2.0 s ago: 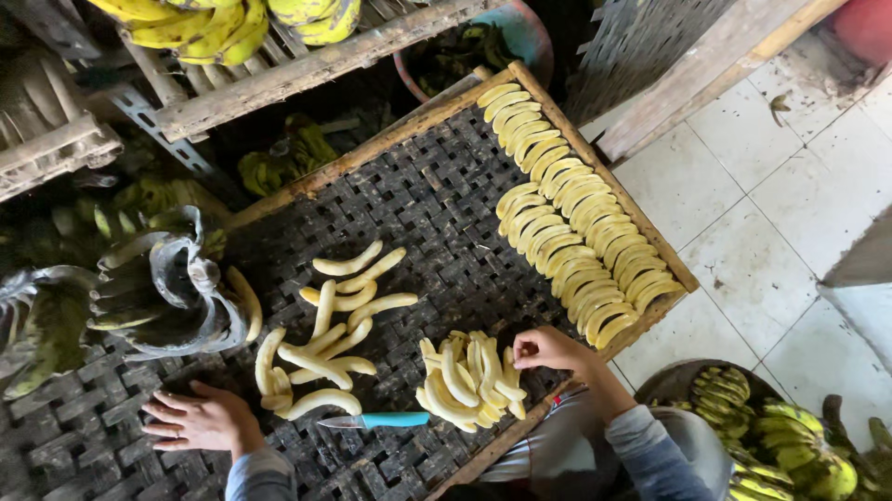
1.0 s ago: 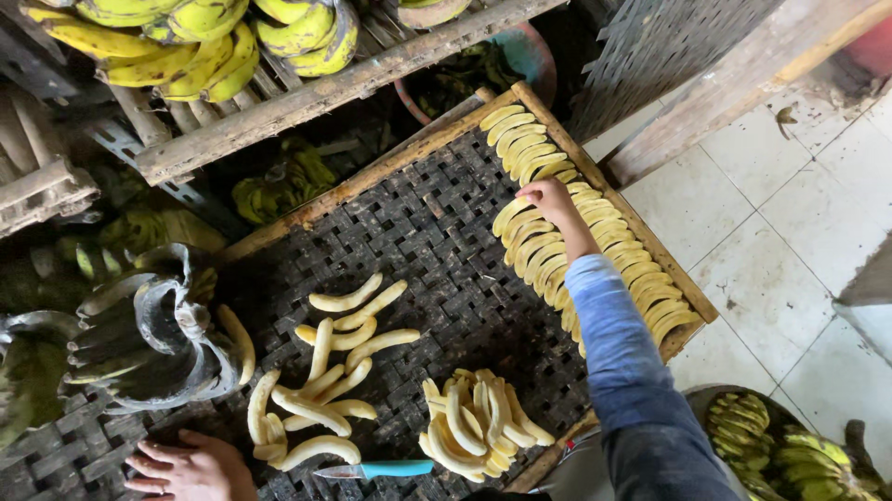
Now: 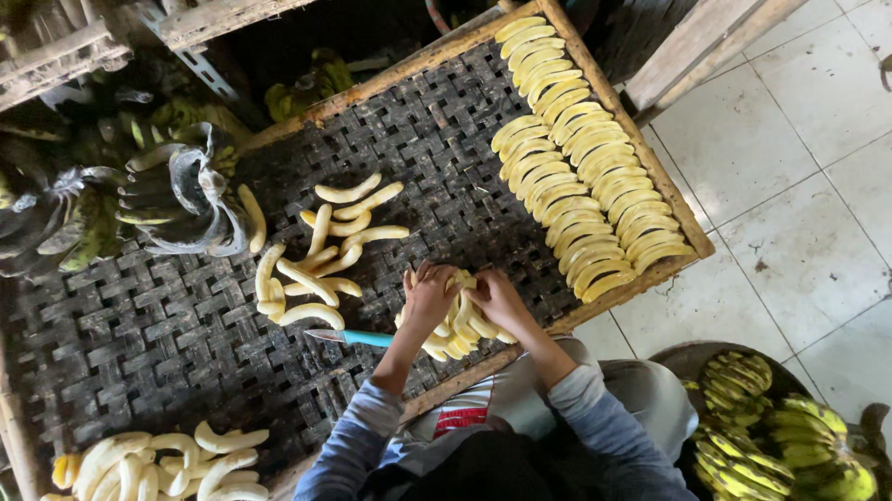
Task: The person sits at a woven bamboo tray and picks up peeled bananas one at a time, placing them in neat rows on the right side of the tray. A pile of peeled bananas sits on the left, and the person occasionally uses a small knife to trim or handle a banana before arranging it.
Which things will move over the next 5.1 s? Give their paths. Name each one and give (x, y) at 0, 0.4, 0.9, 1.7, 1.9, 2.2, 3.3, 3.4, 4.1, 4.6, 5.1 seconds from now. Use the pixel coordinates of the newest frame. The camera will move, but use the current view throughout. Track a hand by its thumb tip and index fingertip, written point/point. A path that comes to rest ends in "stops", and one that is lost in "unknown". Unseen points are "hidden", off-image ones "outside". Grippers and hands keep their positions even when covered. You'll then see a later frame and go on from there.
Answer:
banana slice: hidden hidden (488, 251) (481, 122) (488, 114) (494, 121) (501, 111) stops
banana slice: hidden hidden (479, 262) (471, 157) (464, 163) (455, 152) (492, 102) stops
left hand: (459, 284)/(453, 268) (452, 283)/(445, 265) (483, 272)/(475, 258) (478, 165)/(464, 151) (456, 162)/(460, 152) (451, 151)/(457, 148) (465, 200)/(466, 179) (450, 241)/(451, 226) (435, 379)/(435, 369) (382, 391)/(375, 376) (368, 398)/(360, 382)
right hand: (463, 288)/(472, 275) (458, 321)/(453, 295) (490, 250)/(498, 233) (486, 130)/(480, 128) (476, 110)/(468, 110) (478, 118)/(472, 118) (584, 265)/(582, 248) (574, 263)/(571, 249) (543, 286)/(542, 274) (515, 293)/(508, 279) (487, 247)/(481, 231)

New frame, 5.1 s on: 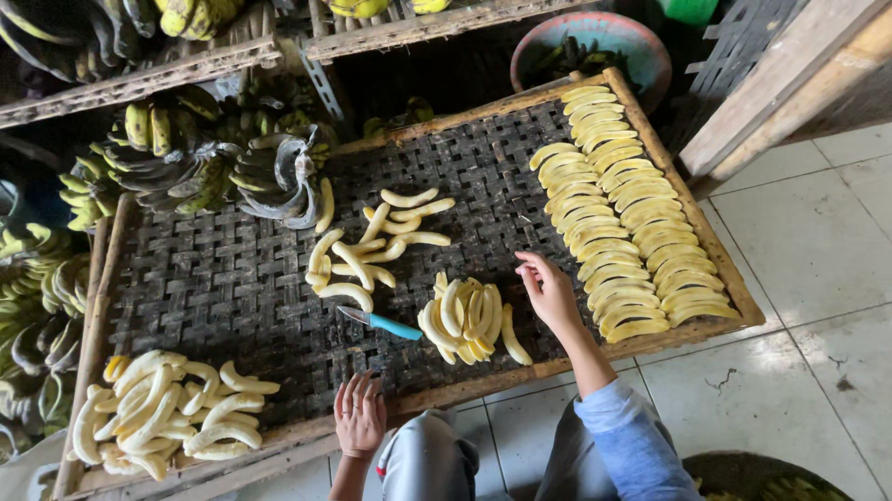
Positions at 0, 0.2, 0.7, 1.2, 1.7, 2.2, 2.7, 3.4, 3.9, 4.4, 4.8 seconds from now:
banana slice: (511, 337) (511, 337) (511, 337) (511, 337) (511, 337) (534, 343) (535, 257) (532, 163) (582, 128) hidden hidden
left hand: (378, 396)/(375, 377) (376, 393)/(372, 374) (382, 338)/(379, 332) (516, 279)/(512, 270) (544, 287)/(543, 280) (526, 275)/(513, 264) (487, 242)/(523, 230) (493, 256)/(489, 249) (496, 258)/(490, 253) (586, 264)/(580, 261) (588, 266)/(584, 263)
right hand: (523, 270)/(520, 254) (515, 272)/(511, 254) (512, 280)/(510, 269) (500, 307)/(506, 278) (488, 306)/(491, 273) (522, 319)/(526, 289) (558, 257)/(566, 239) (544, 147)/(540, 144) (579, 116)/(574, 107) (504, 307)/(504, 302) (517, 327)/(524, 303)

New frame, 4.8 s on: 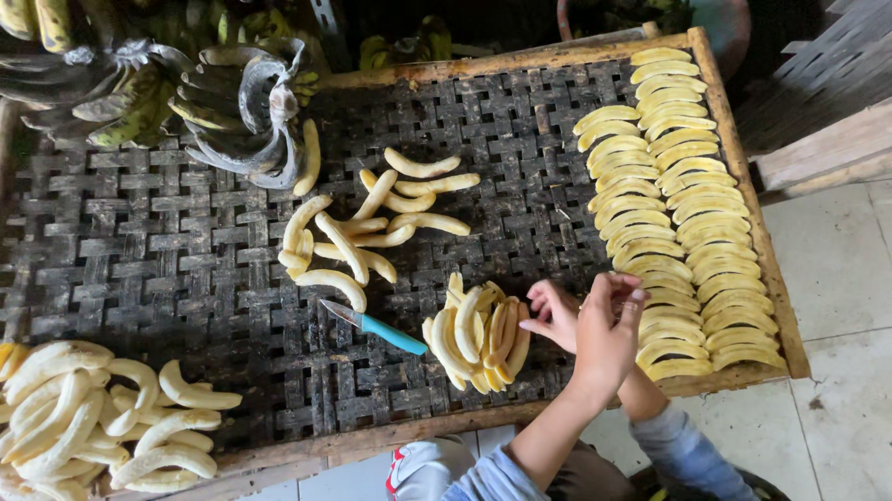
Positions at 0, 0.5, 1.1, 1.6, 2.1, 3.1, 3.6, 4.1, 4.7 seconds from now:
banana slice: (520, 341) (520, 341) (520, 341) (526, 352) (573, 178) (613, 116) stops
banana slice: hidden hidden hidden hidden hidden hidden (501, 354) (498, 353) (579, 260)
left hand: (639, 291)/(634, 284) (664, 313)/(661, 302) (682, 310)/(679, 300) (689, 312)/(686, 306) (597, 272)/(595, 269) (561, 274)/(555, 273) (571, 276)/(567, 274) (601, 282)/(602, 280) (571, 281)/(567, 281)
right hand: (522, 325)/(533, 298) (545, 388)/(552, 386) (536, 363)/(540, 354) (523, 351)/(530, 343) (579, 175)/(583, 170) (629, 121)/(630, 75) (538, 222)/(528, 214) (512, 341)/(508, 321) (580, 258)/(578, 248)

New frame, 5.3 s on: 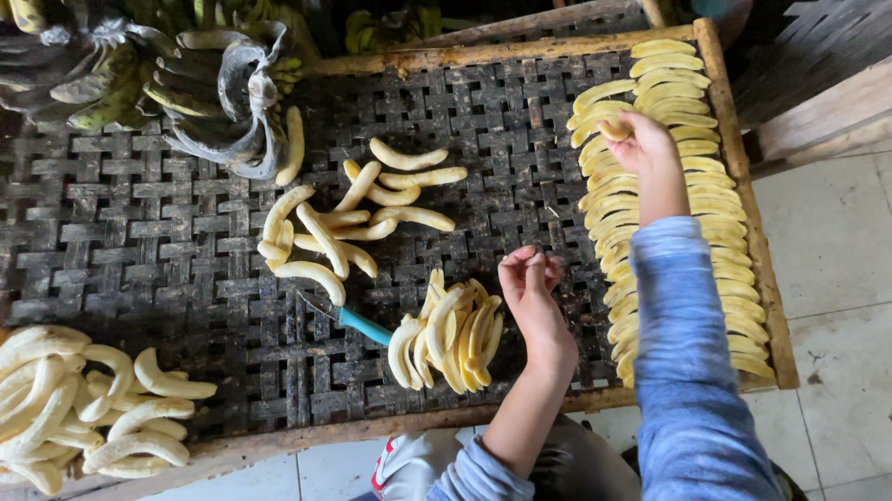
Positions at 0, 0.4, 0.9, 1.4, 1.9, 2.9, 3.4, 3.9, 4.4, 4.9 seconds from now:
banana slice: (613, 129) (620, 144) (606, 79) (585, 84) (595, 87) stops
banana slice: hidden hidden hidden hidden hidden (551, 88) (597, 64) stops
banana slice: hidden hidden hidden hidden hidden hidden hidden (442, 297) (535, 130) (576, 44)
left hand: (537, 254)/(532, 252) (510, 295)/(503, 286) (444, 313)/(433, 297) (450, 311)/(440, 292) (443, 301)/(430, 285) (444, 309)/(437, 298) (435, 307)/(426, 297) (434, 308)/(426, 298) (431, 317)/(422, 308) (419, 317)/(411, 309)
right hand: (617, 97)/(611, 98) (595, 129)/(593, 134) (597, 78)/(600, 67) (573, 82)/(566, 81) (510, 153)/(506, 147) (577, 76)/(563, 74) (581, 91)/(567, 78) (440, 310)/(432, 302) (549, 110)/(546, 95) (559, 36)/(556, 47)

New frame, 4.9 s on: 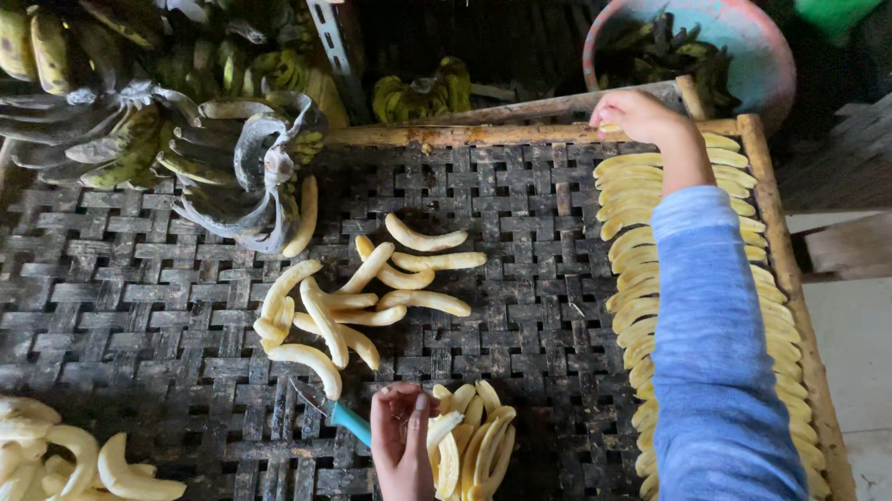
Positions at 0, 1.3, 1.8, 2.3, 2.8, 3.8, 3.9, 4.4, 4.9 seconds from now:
banana slice: (612, 128) (635, 134) stops
whole peeled banana: (283, 285) (283, 285) (283, 285) (283, 285) (283, 285) (283, 285) (283, 285) (292, 269) (290, 268)
left hand: (425, 400)/(417, 390) (488, 460)/(484, 422) (455, 440)/(465, 397) (478, 439)/(486, 394) (447, 371)/(445, 348) (468, 397)/(458, 371) (456, 389)/(446, 354) (240, 336)/(218, 308) (267, 325)/(262, 302)
right hand: (592, 112)/(588, 121) (567, 381)/(556, 369) (539, 366)/(537, 353) (506, 365)/(529, 338) (477, 381)/(518, 320) (487, 351)/(511, 300) (485, 330)/(496, 303) (301, 249)/(319, 221) (307, 236)/(310, 230)

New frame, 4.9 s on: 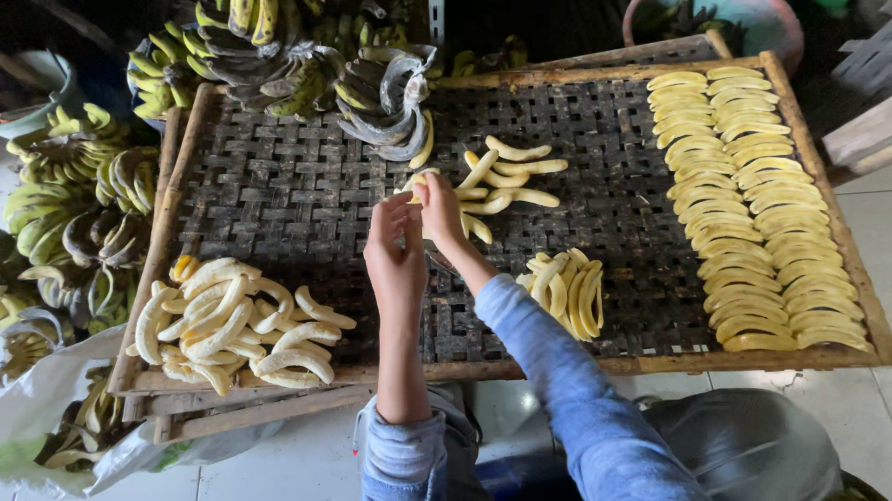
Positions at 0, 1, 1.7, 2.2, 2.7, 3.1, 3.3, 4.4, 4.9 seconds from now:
short banana slice: hidden (660, 321) (686, 350) stops
banana slice: hidden hidden hidden (569, 270) (602, 319) (602, 319) (602, 319) (598, 330) (603, 336)
left hand: (415, 208)/(409, 194) (618, 310)/(611, 297) (573, 342)/(575, 338) (560, 314)/(559, 293) (561, 328)/(568, 319) (569, 325)/(574, 315) (570, 325)/(576, 312) (559, 308)/(563, 297) (561, 308)/(565, 299)
right hand: (416, 170)/(416, 167) (642, 320)/(630, 305) (640, 327)/(632, 317) (556, 298)/(566, 280) (667, 343)/(660, 332) (663, 347)/(666, 331) (665, 338)/(670, 335) (579, 302)/(577, 285) (601, 306)/(599, 300)

